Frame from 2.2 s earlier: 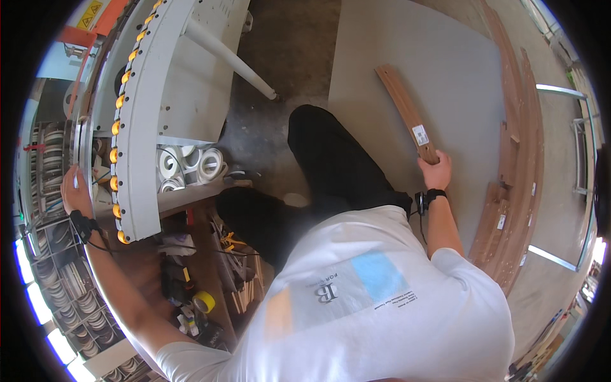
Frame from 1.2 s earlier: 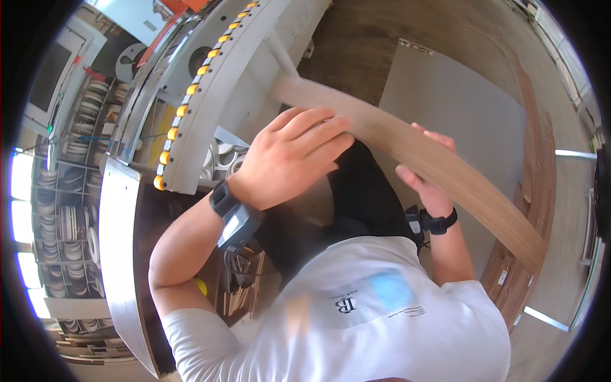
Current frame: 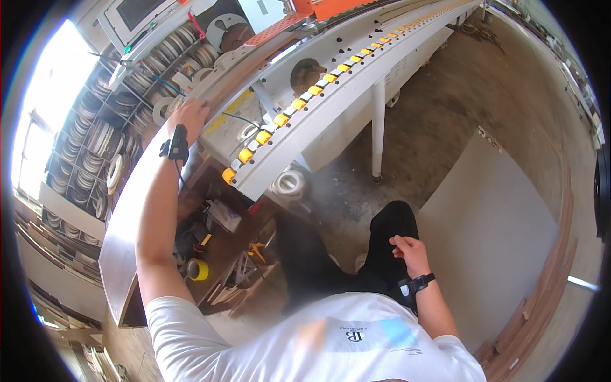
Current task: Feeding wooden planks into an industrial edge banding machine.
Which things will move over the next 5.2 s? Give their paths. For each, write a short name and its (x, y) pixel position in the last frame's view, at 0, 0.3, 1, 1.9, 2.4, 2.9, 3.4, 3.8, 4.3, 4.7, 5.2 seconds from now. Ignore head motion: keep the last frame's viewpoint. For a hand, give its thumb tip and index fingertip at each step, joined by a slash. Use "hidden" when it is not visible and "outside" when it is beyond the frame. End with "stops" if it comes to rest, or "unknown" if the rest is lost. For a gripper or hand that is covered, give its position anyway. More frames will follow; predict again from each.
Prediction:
long brown wooden plank: (239, 74) (245, 67) (263, 49) hidden hidden hidden hidden hidden hidden hidden hidden
stack of short wooden planks: (472, 371) (472, 371) (472, 371) (472, 371) (466, 370) (464, 370) (466, 368) (477, 325) (465, 242) stops
short drilled wooden plank with label: (475, 374) (475, 374) (475, 374) (475, 374) (472, 376) (470, 376) (470, 373) (476, 326) (468, 233) (465, 237) (463, 224)
left hand: (205, 107)/(204, 100) (204, 101)/(202, 98) (237, 68)/(233, 69) (217, 67)/(209, 69) (207, 80)/(201, 83) (205, 86)/(202, 90) (203, 87)/(199, 88) (203, 90)/(202, 94) (202, 92)/(202, 94) (200, 92)/(198, 93) (233, 84)/(233, 76)
right hand: (396, 235)/(391, 237) (397, 231)/(393, 235) (401, 228)/(397, 230) (454, 316)/(457, 316) (453, 375)/outside (449, 376)/outside (449, 372)/outside (452, 331)/(468, 342) (456, 247)/(475, 252) (471, 260)/(479, 262) (467, 259)/(484, 248)

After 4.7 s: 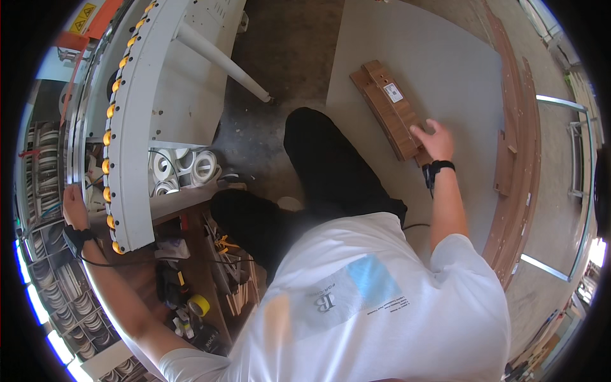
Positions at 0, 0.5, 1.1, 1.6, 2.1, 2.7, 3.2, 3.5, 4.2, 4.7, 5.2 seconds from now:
short drilled wooden plank with label: (396, 101) (379, 93) (272, 121) (242, 116) (189, 110) (87, 122) (82, 125) (82, 119) hidden hidden hidden
left hand: (75, 182)/(76, 182) (73, 166)/(69, 160) (177, 170)/(171, 163) (189, 171)/(188, 157) (133, 190)/(123, 179) (80, 168)/(75, 166) (79, 167)/(73, 161) (86, 153)/(75, 150) (90, 134)/(78, 125) (87, 162)/(73, 152) (78, 160)/(68, 152)
right hand: (418, 122)/(429, 118) (409, 127)/(422, 107) (342, 128)/(344, 98) (271, 129)/(243, 83) (365, 67)/(368, 58) (324, 148)/(328, 147) (308, 163)/(308, 155) (307, 153)/(307, 148) (334, 135)/(336, 126) (391, 137)/(395, 119) (401, 117)/(403, 114)

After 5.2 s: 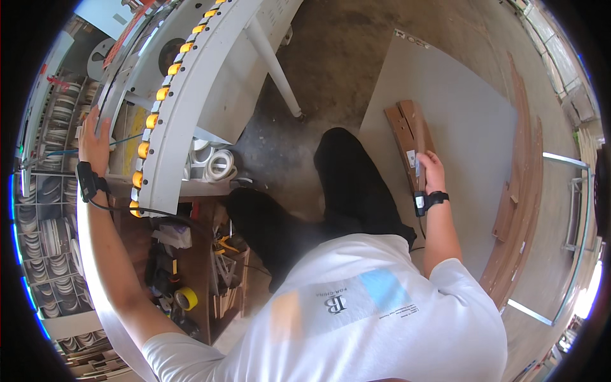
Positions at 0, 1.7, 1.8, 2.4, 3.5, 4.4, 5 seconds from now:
short brown wooden plank: (420, 143) (130, 60) (130, 60) (120, 72) hidden hidden hidden
short drilled wooden plank with label: (409, 151) (409, 151) (409, 151) (409, 151) (409, 151) (406, 151) (349, 130)
left hand: (104, 116)/(96, 103) (120, 107)/(114, 95) (118, 108)/(112, 97) (106, 106)/(104, 100) (121, 92)/(108, 80) (109, 106)/(100, 92) (251, 149)/(266, 130)
right hand: (419, 152)/(420, 150) (363, 170)/(366, 156) (360, 174)/(362, 160) (338, 195)/(336, 185) (374, 164)/(378, 158) (406, 174)/(417, 163) (396, 149)/(403, 148)

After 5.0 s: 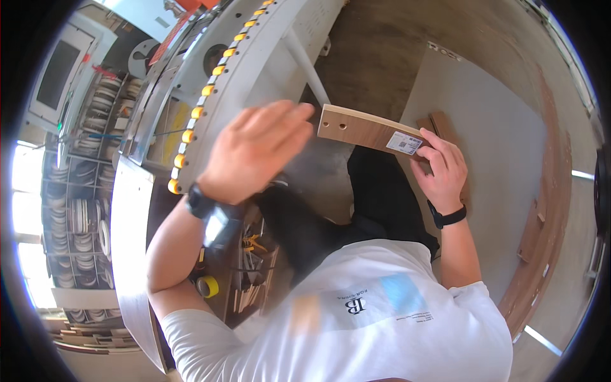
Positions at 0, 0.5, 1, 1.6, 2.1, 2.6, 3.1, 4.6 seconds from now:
short drilled wooden plank with label: (374, 133) (326, 124) (179, 65) (158, 75) (158, 70) hidden hidden hidden
short brown wooden plank: hidden hidden (452, 153) (452, 153) (452, 153) (452, 153) (448, 144) (321, 121)
left hand: (283, 143)/(296, 126) (257, 145)/(259, 133) (161, 109)/(153, 100) (148, 104)/(146, 105) (164, 101)/(151, 99) (182, 73)/(175, 61) (157, 108)/(150, 93) (275, 137)/(273, 126)
right hand: (420, 152)/(424, 150) (412, 145)/(428, 125) (385, 179)/(389, 157) (364, 204)/(361, 183) (364, 195)/(364, 177) (383, 182)/(385, 167) (451, 172)/(462, 164) (413, 143)/(424, 137)

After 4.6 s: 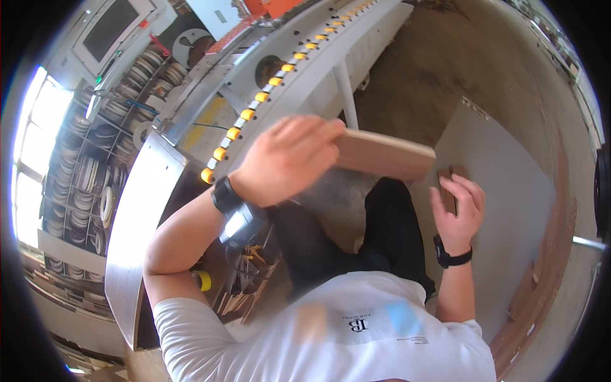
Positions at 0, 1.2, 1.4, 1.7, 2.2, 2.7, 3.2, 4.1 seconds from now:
short brown wooden plank: (368, 153) (218, 64) (224, 58) (245, 37) hidden hidden hidden hidden
short drilled wooden plank with label: hidden (464, 205) (464, 205) (464, 205) (464, 205) (462, 199) (468, 183) (373, 175)
left hand: (321, 156)/(323, 146) (216, 91)/(202, 85) (226, 85)/(209, 80) (247, 63)/(228, 56) (223, 84)/(217, 67) (208, 99)/(205, 85) (211, 102)/(209, 85) (332, 174)/(338, 168)
right hand: (435, 189)/(445, 185) (385, 230)/(388, 219) (386, 229)/(388, 217) (388, 229)/(390, 217) (436, 216)/(443, 209) (460, 226)/(472, 220) (473, 217)/(458, 199) (421, 204)/(428, 201)

